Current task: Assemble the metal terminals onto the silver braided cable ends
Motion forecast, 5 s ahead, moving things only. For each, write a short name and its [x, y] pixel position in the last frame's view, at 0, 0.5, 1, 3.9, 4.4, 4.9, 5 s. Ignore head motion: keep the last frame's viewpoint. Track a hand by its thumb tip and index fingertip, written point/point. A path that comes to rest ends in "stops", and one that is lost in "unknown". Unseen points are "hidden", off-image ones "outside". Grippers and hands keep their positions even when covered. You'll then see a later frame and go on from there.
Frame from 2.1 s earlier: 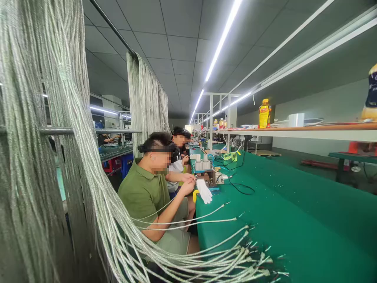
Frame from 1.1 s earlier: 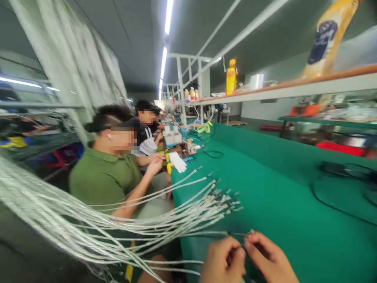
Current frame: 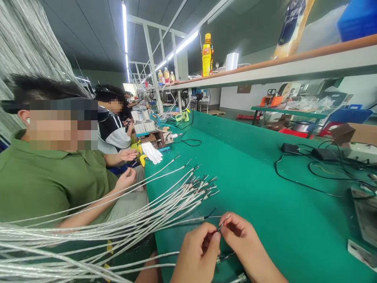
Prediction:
left hand: [219, 234]/[220, 245] [221, 237]/[216, 247] [220, 229]/[220, 242] [108, 131]/[135, 140] [106, 127]/[126, 135] [213, 233]/[216, 251] [215, 236]/[218, 255]
right hand: [219, 226]/[223, 232] [223, 226]/[226, 228] [234, 212]/[226, 216] unknown

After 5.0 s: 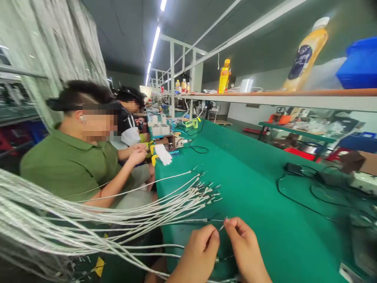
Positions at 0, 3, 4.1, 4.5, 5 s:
silver braided cable with black and white wire ends: [217, 231] [219, 231] [214, 227] [213, 225] [213, 224]
left hand: [218, 234]/[219, 251] [217, 235]/[219, 248] [214, 226]/[216, 241] stops
right hand: [225, 219]/[229, 234] [224, 233]/[227, 231] [234, 212]/[233, 211] [230, 215]/[226, 209] [226, 219]/[225, 221]

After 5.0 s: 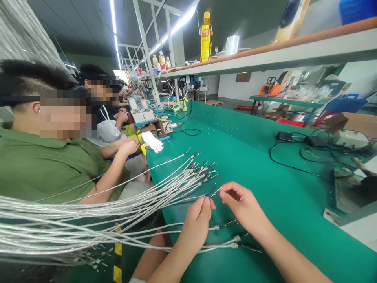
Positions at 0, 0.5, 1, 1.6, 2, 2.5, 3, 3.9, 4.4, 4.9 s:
right hand: [221, 191]/[221, 193] [221, 192]/[221, 192] [218, 193]/[219, 195] [227, 195]/[222, 197] [223, 194]/[221, 197] [221, 199]/[221, 205] [226, 190]/[223, 194] [228, 197]/[223, 200] [223, 196]/[221, 200] [221, 192]/[221, 197]

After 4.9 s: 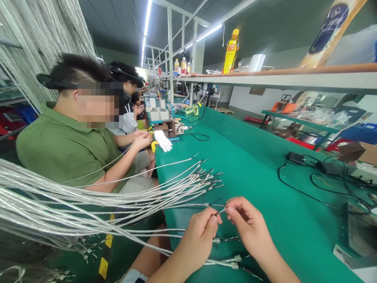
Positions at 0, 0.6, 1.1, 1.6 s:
right hand: [229, 207]/[227, 211] [217, 211]/[214, 215] unknown

